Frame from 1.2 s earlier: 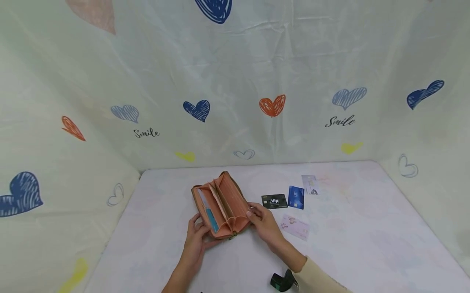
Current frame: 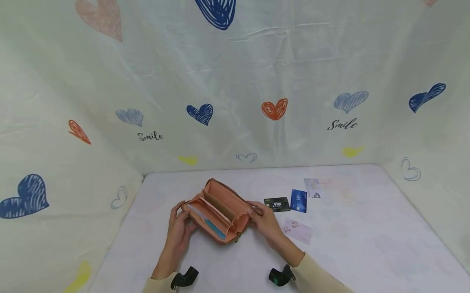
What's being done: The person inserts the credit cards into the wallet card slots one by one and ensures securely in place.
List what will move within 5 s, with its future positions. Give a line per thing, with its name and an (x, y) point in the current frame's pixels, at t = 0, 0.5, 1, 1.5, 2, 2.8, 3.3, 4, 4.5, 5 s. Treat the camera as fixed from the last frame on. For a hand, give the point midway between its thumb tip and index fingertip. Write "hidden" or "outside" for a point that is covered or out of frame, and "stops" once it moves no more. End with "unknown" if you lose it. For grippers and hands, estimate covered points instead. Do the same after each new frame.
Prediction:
left hand: (182, 206) (181, 218) (181, 218) (191, 212) (191, 211) (189, 215) stops
right hand: (245, 209) (248, 205) (249, 199) (248, 196) (247, 196) (248, 196) (270, 197) (280, 202) (275, 206) (275, 206)

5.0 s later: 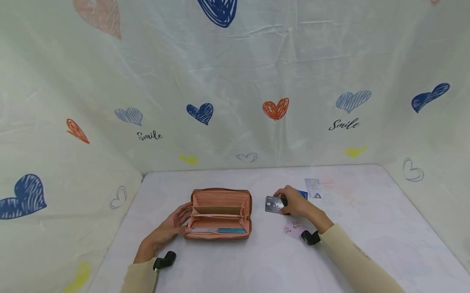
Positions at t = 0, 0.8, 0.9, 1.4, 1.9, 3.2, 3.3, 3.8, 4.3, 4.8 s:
black VIP card: (276, 205) (260, 188) (254, 186) (221, 190) (211, 188) (206, 191) (205, 191) (202, 193) stops
right hand: (276, 207) (264, 185) (259, 184) (225, 186) (213, 186) (203, 187) (202, 189) (200, 193) (199, 198) (200, 198)

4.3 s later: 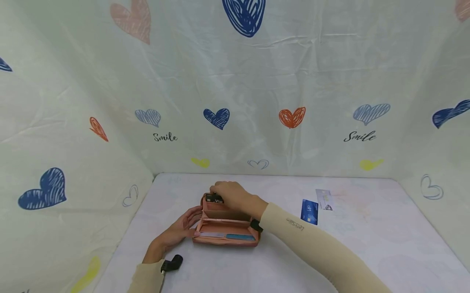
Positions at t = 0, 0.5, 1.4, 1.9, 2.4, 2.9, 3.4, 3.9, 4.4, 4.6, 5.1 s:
pink floral card: (303, 240) (303, 240) (303, 240) (303, 240) (303, 240) (303, 240) (303, 240) (307, 240) (307, 244) (307, 245) (297, 232)
right hand: (210, 201) (211, 202) (213, 208) (214, 204) (247, 196) (280, 211) (298, 235) (305, 243) (306, 244) (305, 242) (298, 228)

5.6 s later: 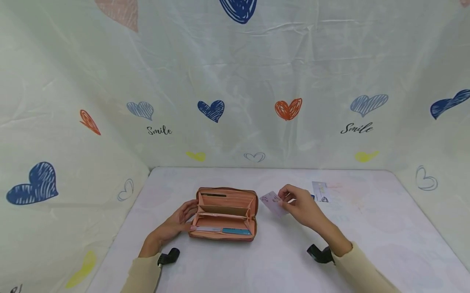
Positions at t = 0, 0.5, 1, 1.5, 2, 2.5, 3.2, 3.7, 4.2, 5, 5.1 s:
pink floral card: (275, 203) (253, 189) (243, 190) (243, 192) (241, 191) (238, 192) (235, 195) (235, 196) (239, 197) stops
right hand: (278, 203) (256, 189) (246, 190) (245, 189) (242, 190) (237, 191) (236, 198) (235, 199) (252, 198) (306, 205) (306, 205)

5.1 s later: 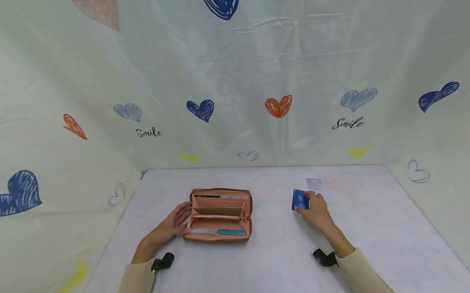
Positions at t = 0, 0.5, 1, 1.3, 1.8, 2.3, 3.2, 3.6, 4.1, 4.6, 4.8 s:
blue credit card: (300, 200) (296, 200) (294, 200) (292, 200) (291, 200) (293, 200) (274, 195) (249, 190) (219, 190) (209, 191) (207, 192)
right hand: (300, 202) (295, 203) (294, 202) (294, 203) (293, 203) (294, 203) (279, 196) (253, 191) (223, 188) (211, 188) (209, 188)

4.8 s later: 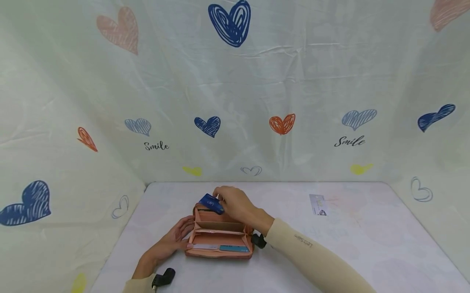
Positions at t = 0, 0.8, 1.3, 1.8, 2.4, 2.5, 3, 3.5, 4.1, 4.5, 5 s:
blue credit card: (211, 204) (209, 208) (208, 209) (208, 210) (208, 210) (208, 210) (207, 211) (208, 213) stops
right hand: (213, 201) (209, 205) (206, 209) (207, 210) (208, 212) (209, 211) (204, 218) (204, 216) (241, 205) (281, 202) (312, 204)

